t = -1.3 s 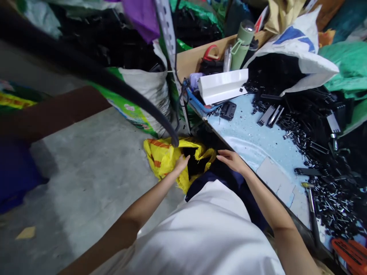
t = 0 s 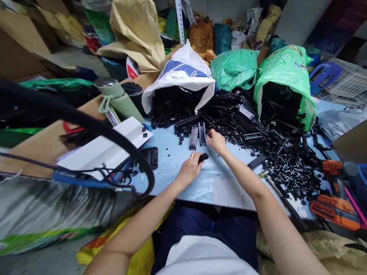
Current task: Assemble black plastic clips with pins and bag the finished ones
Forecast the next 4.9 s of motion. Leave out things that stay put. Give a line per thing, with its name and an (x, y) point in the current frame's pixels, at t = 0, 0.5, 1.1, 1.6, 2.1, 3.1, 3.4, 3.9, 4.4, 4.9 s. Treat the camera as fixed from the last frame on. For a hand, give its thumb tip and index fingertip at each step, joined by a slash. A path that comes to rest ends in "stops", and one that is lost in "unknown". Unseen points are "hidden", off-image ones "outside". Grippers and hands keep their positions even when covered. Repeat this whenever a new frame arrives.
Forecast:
black plastic clip body: (202, 134) (224, 151) (231, 182) (230, 186) (230, 190) (234, 191) (238, 186) (239, 186) (230, 181) (225, 179)
black plastic clip arm: (202, 158) (198, 179) (206, 188) (213, 186) (215, 187) (221, 193) (227, 191) (228, 188) hidden hidden
left hand: (202, 163)/(204, 156) (201, 181)/(201, 177) (208, 190)/(209, 184) (215, 187)/(218, 178) (218, 189)/(221, 179) (225, 192)/(229, 183) (229, 192)/(234, 180) (230, 191)/(235, 183) (224, 182)/(229, 173) (218, 178)/(223, 172)
right hand: (207, 137)/(207, 134) (224, 153)/(220, 149) (228, 181)/(231, 166) (226, 181)/(222, 170) (226, 189)/(220, 173) (229, 192)/(224, 175) (235, 191)/(230, 171) (234, 194)/(228, 176) (228, 186)/(228, 165) (221, 185)/(225, 165)

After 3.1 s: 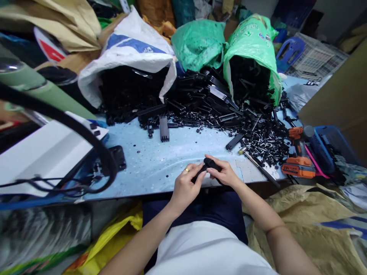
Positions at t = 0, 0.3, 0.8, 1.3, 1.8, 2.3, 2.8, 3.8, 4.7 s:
black plastic clip body: (213, 167) (216, 162) (218, 162) (206, 159) (201, 158) (200, 176) (203, 171) (197, 171) (205, 165)
black plastic clip body: (235, 142) (235, 142) (235, 142) (235, 142) (235, 142) (232, 144) (228, 135) (219, 115) (219, 115)
black plastic clip arm: (200, 172) (205, 169) (206, 166) hidden hidden hidden (196, 192) hidden (197, 175)
black plastic clip arm: hidden hidden hidden hidden hidden hidden hidden (214, 176) (221, 170)
left hand: (204, 170)/(207, 161) (206, 169)/(210, 157) (208, 168)/(213, 160) (199, 160)/(203, 151) (192, 157)/(198, 151) (193, 175)/(206, 171) (194, 169)/(203, 164) (214, 182)/(209, 167) (212, 143)/(209, 139)
right hand: (208, 169)/(203, 155) (212, 167)/(207, 150) (213, 171)/(206, 155) (203, 163)/(202, 143) (198, 164)/(200, 145) (234, 143)/(227, 139) (262, 117)/(261, 111) (217, 177)/(218, 173) (223, 172)/(223, 167)

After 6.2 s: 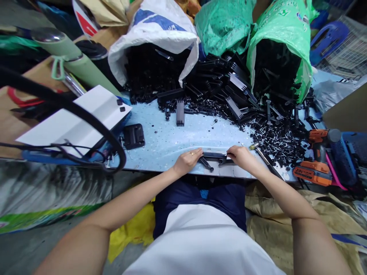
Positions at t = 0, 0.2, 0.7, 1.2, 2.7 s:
black plastic clip body: (213, 156) (214, 156) (214, 157) (217, 157) (238, 214)
left hand: (200, 157)/(205, 153) (202, 159)/(206, 153) (225, 167)/(221, 155) (220, 163)/(217, 153) (226, 229)/(243, 200)
right hand: (229, 156)/(226, 157) (227, 154)/(225, 156) (227, 167)/(223, 156) (230, 164)/(233, 154) (226, 179)/(220, 169)

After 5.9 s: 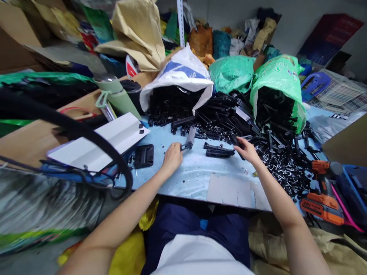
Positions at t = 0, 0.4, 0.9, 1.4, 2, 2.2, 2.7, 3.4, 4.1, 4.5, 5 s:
black plastic clip body: (237, 142) (234, 188) (228, 186) (233, 183) (232, 177) (233, 182) (231, 194) (218, 188) (215, 186) (225, 186) (225, 186)
black plastic clip arm: hidden hidden hidden hidden hidden hidden hidden (206, 212) (211, 201) (214, 195) (214, 195)
black plastic clip arm: (186, 147) (205, 177) (218, 179) (220, 179) hidden hidden hidden hidden hidden (214, 195) (214, 195)
black plastic clip arm: hidden hidden hidden hidden hidden hidden hidden (232, 200) (231, 193) (238, 199) (244, 199)
left hand: (180, 151)/(182, 146) (202, 180)/(203, 174) (218, 179)/(222, 171) (220, 182)/(224, 172) (226, 179)/(232, 169) (227, 176)/(231, 172) (219, 190)/(230, 186) (223, 191)/(227, 186) (230, 200)/(226, 189) (228, 146)/(225, 145) (222, 164)/(220, 166)
right hand: (233, 147)/(234, 139) (232, 187)/(229, 180) (227, 178)/(222, 167) (226, 184)/(224, 166) (227, 184)/(228, 166) (227, 183)/(229, 167) (264, 149)/(268, 142) (238, 201)/(239, 196) (234, 197)/(236, 193) (240, 202)/(242, 198) (248, 158)/(246, 156)

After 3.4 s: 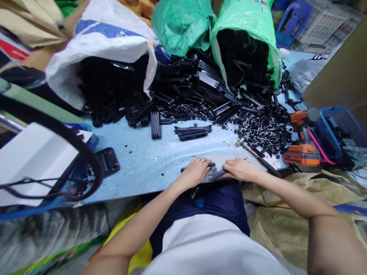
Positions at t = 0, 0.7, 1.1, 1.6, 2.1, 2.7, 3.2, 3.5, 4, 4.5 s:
black plastic clip body: (201, 167) (196, 167) (207, 164) (207, 164) (207, 164) (208, 165) (204, 164) (202, 169) (203, 166) (219, 190)
black plastic clip arm: (194, 192) (197, 181) (198, 175) (198, 175) (198, 175) (198, 176) (198, 178) hidden hidden hidden
black plastic clip arm: (218, 174) (215, 168) (225, 170) (231, 169) (231, 169) (231, 169) (234, 168) (234, 169) (237, 170) (230, 202)
small metal pin: hidden hidden hidden (194, 147) (190, 162) hidden hidden hidden hidden hidden
left hand: (208, 168)/(211, 162) (216, 174)/(211, 165) (202, 122)/(200, 120) (195, 143)/(195, 145) (191, 159)/(192, 159) (194, 160)/(195, 159) (195, 162)/(192, 152) (199, 173)/(197, 175) (204, 170)/(202, 170) (210, 191)/(206, 189)
right hand: (224, 173)/(225, 167) (219, 171)/(221, 166) (227, 173)/(229, 168) (227, 128)/(226, 126) (228, 155)/(225, 154) (224, 162)/(222, 163) (205, 168)/(200, 158) (194, 169)/(187, 160) (204, 171)/(200, 159) (235, 201)/(239, 190)

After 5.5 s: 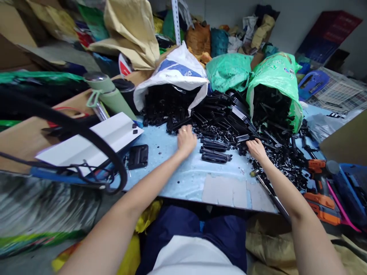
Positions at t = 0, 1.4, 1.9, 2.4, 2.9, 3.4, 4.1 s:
black plastic clip body: hidden (228, 187) (229, 183) (220, 188) (213, 187) stops
black plastic clip arm: hidden (214, 181) (216, 184) (209, 181) (208, 192) (206, 202) (204, 198)
black plastic clip arm: hidden hidden hidden hidden (269, 139) (243, 191) (240, 192)
left hand: (195, 137)/(193, 130) (217, 181)/(219, 175) (218, 186)/(222, 177) (208, 179)/(208, 167) (211, 187)/(220, 183) (216, 188)/(219, 182) (214, 189)/(217, 182)
right hand: (249, 148)/(246, 145) (225, 176)/(221, 166) (222, 189)/(218, 174) (221, 174)/(220, 162) (268, 150)/(264, 148) (240, 189)/(237, 182) (240, 191)/(238, 183)

